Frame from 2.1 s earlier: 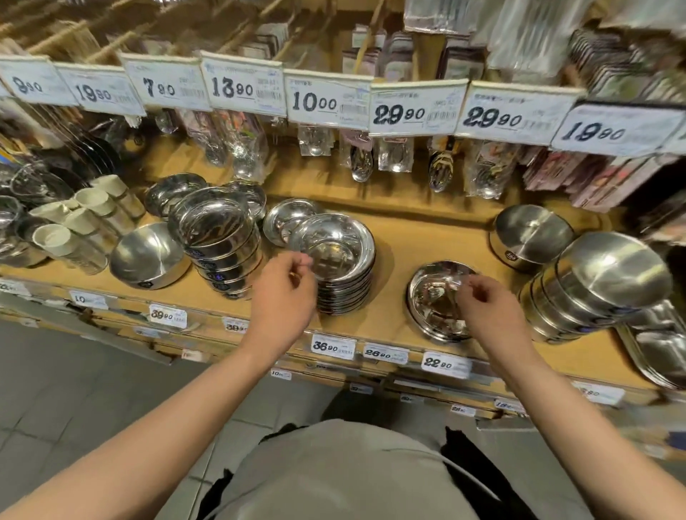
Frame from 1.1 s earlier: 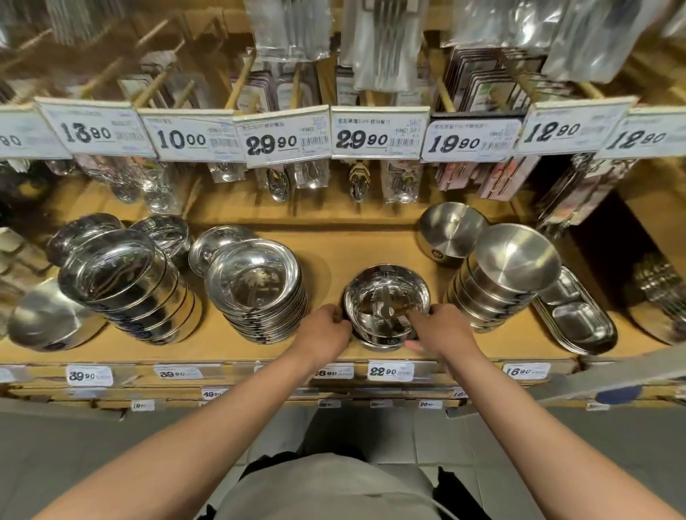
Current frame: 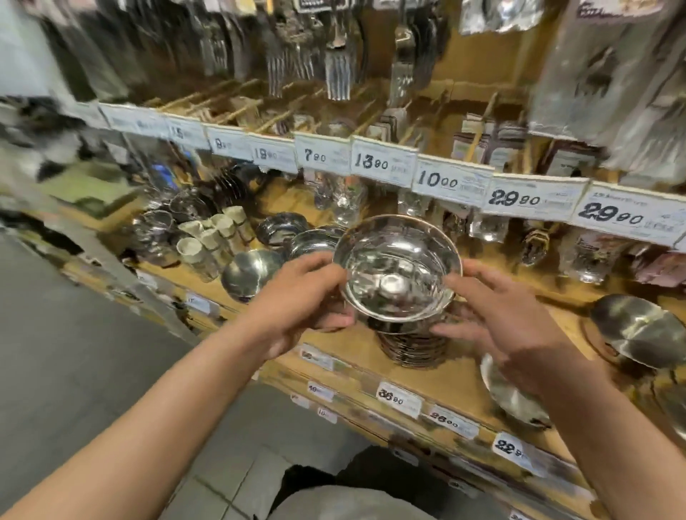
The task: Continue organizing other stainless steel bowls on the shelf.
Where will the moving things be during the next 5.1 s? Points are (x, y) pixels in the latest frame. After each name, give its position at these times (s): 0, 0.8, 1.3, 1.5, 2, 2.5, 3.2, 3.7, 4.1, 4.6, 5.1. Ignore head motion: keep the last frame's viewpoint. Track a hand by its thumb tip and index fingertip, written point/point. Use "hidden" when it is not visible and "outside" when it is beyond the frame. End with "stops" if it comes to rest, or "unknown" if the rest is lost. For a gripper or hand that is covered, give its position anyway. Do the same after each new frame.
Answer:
polished steel bowl: (397, 272) (217, 236) (248, 261) (251, 266) (249, 266) (229, 252) (250, 269) (252, 279) stops
brushed steel bowl: (251, 274) (251, 274) (251, 274) (251, 274) (251, 274) (264, 290) (265, 329) (251, 322) (266, 279) (449, 329) (566, 381)
left hand: (350, 280)/(358, 277) (194, 241)/(196, 239) (226, 261)/(229, 264) (227, 265)/(230, 268) (223, 264)/(226, 264) (201, 255)/(206, 254) (227, 268)/(226, 270) (233, 276)/(227, 281) (222, 227)/(233, 238) (398, 320)/(413, 304) (513, 361)/(515, 350)
right hand: (443, 278)/(442, 265) (244, 240)/(242, 231) (265, 263)/(264, 260) (271, 270)/(266, 271) (269, 265)/(270, 265) (261, 296)/(274, 288) (270, 353)/(287, 339) (255, 352)/(271, 331) (273, 319)/(291, 293) (477, 385)/(490, 373) (609, 429)/(607, 417)

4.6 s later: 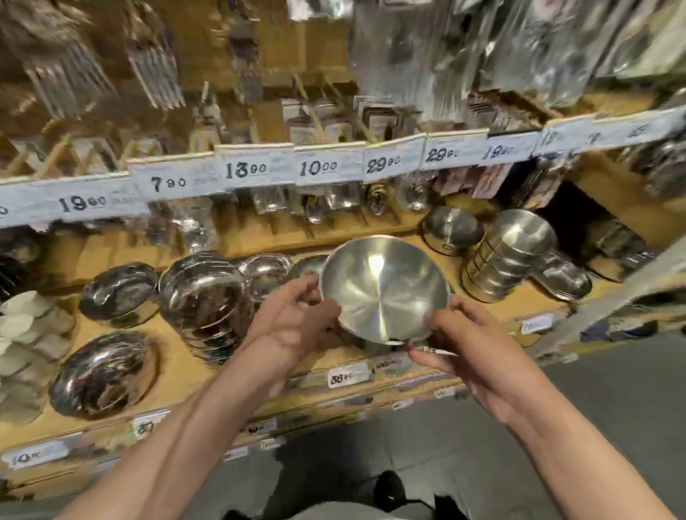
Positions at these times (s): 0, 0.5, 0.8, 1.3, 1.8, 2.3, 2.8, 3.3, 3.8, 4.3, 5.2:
brushed steel bowl: (384, 289) (456, 279) (439, 282) (431, 281) (430, 286) (427, 287) (426, 288) (426, 289) (429, 298) stops
left hand: (341, 307)/(342, 286) (416, 288)/(411, 279) (420, 285)/(402, 273) (410, 292)/(398, 278) (405, 297)/(393, 276) (411, 297)/(397, 276) (408, 299)/(394, 283) (404, 299)/(395, 286) (426, 263)/(427, 255) (448, 238)/(447, 236) (441, 239)/(437, 241)
right hand: (423, 318)/(422, 304) (482, 295)/(476, 289) (460, 298)/(457, 290) (455, 293)/(448, 285) (448, 298)/(451, 299) (451, 299)/(451, 293) (452, 296)/(450, 289) (452, 296)/(452, 286) (499, 279)/(492, 272) (557, 281)/(547, 275) (551, 291)/(546, 282)

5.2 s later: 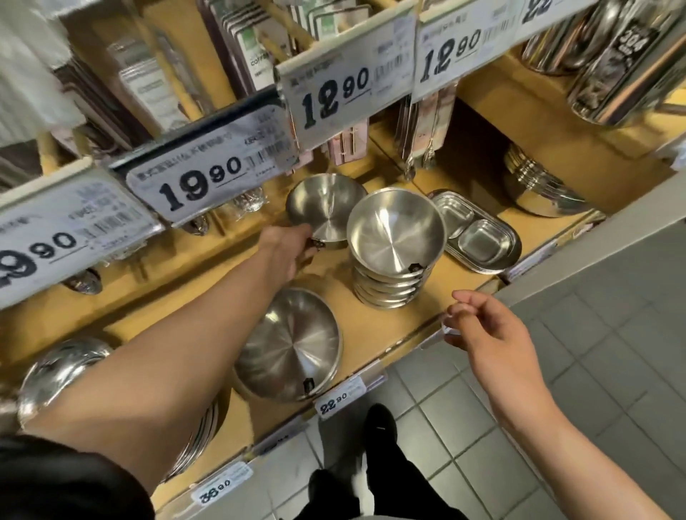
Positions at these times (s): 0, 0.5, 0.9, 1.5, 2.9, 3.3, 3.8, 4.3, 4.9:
brushed steel bowl with sticker: (326, 208) (297, 234) (279, 290) (282, 323) (279, 336) (270, 321) (264, 322) stops
left hand: (315, 233)/(313, 236) (278, 255)/(274, 256) (259, 318)/(256, 311) (241, 352)/(234, 351) (241, 371)/(238, 359) (239, 360)/(232, 350) (156, 413)/(159, 409) outside outside
right hand: (457, 306)/(448, 294) (439, 345)/(427, 335) (376, 380)/(362, 369) (315, 334)/(322, 304) (321, 328)/(308, 296) (310, 307)/(292, 285) (271, 334)/(271, 321) outside outside

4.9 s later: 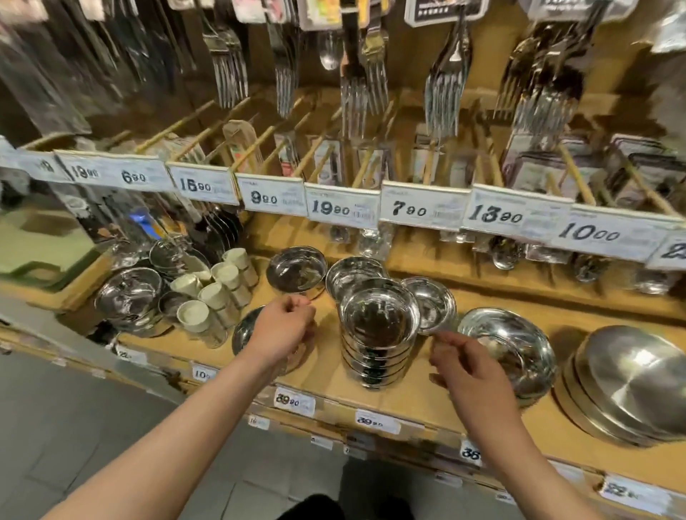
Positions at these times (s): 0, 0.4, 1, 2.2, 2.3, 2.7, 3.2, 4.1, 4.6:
polished steel bowl: (353, 274) (353, 274) (362, 282) (303, 260) (294, 263) (274, 282) (284, 293) (286, 276) (299, 280)
shallow wide-rimmed steel bowl: (430, 303) (430, 303) (430, 303) (430, 303) (430, 303) (428, 304) (427, 307) (447, 270) (475, 285)
left hand: (309, 308)/(313, 308) (334, 295)/(330, 304) (343, 298)/(347, 301) (288, 280)/(293, 280) (280, 287)/(285, 290) (260, 319)/(268, 318) (271, 328)/(275, 324) (278, 321)/(284, 311) (290, 327)/(295, 312)
right hand: (440, 345)/(431, 333) (451, 353)/(443, 345) (463, 387)/(456, 373) (457, 268)/(454, 260) (446, 275)/(452, 262) (440, 301)/(451, 292) (453, 314)/(454, 310) (474, 271)/(469, 267) (514, 283)/(508, 298)

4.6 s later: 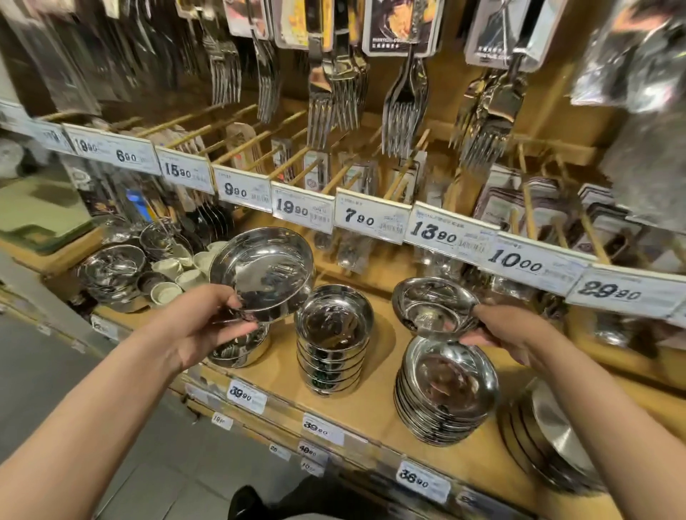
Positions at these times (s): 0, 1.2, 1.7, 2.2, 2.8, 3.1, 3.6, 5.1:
polished steel bowl: (262, 273) (206, 307) (223, 320) (237, 322) (224, 320) stops
shallow wide-rimmed steel bowl: (435, 307) (310, 353) (268, 362) (260, 369) (280, 380) (312, 422) (492, 504) (454, 369)
left hand: (241, 314)/(249, 301) (168, 340)/(180, 328) (199, 331)/(200, 334) (214, 331)/(214, 330) (208, 318)/(220, 309) (282, 367)/(281, 390) (426, 470)/(441, 476) (404, 345)/(413, 336)
right hand: (471, 310)/(464, 324) (355, 375)/(338, 374) (308, 374)/(284, 370) (300, 378)/(280, 368) (322, 394)/(303, 384) (370, 442)/(342, 424) outside (503, 391)/(504, 401)

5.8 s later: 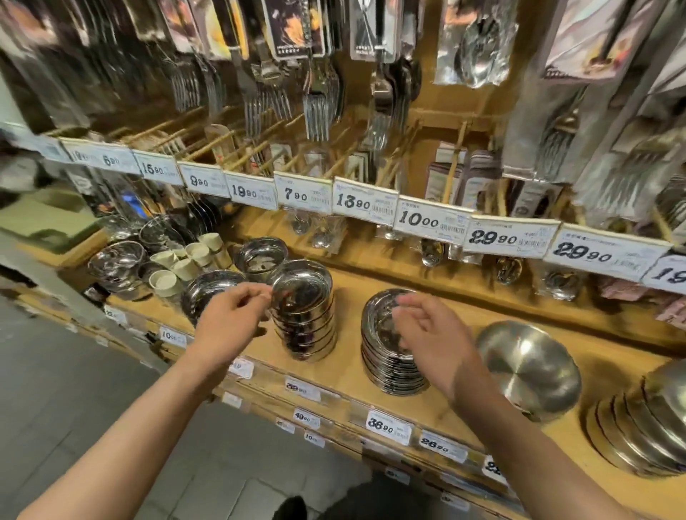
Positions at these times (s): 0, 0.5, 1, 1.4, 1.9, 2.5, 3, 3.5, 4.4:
polished steel bowl with label: (262, 257) (262, 257) (262, 257) (267, 258) (269, 249) (214, 249) (190, 261) (204, 277) (211, 286)
left hand: (264, 294)/(275, 292) (205, 257)/(207, 269) (237, 251)/(229, 262) (248, 259)/(246, 263) (252, 252)/(251, 259) (192, 267)/(200, 271) (171, 275)/(171, 277) (181, 276)/(187, 277) (192, 284)/(201, 281)
right hand: (391, 308)/(392, 302) (266, 281)/(262, 274) (219, 277)/(220, 269) (225, 292)/(220, 283) (224, 282)/(217, 275) (209, 264)/(255, 262) (208, 254)/(223, 265) (217, 282)/(231, 289) (224, 302)/(225, 314)

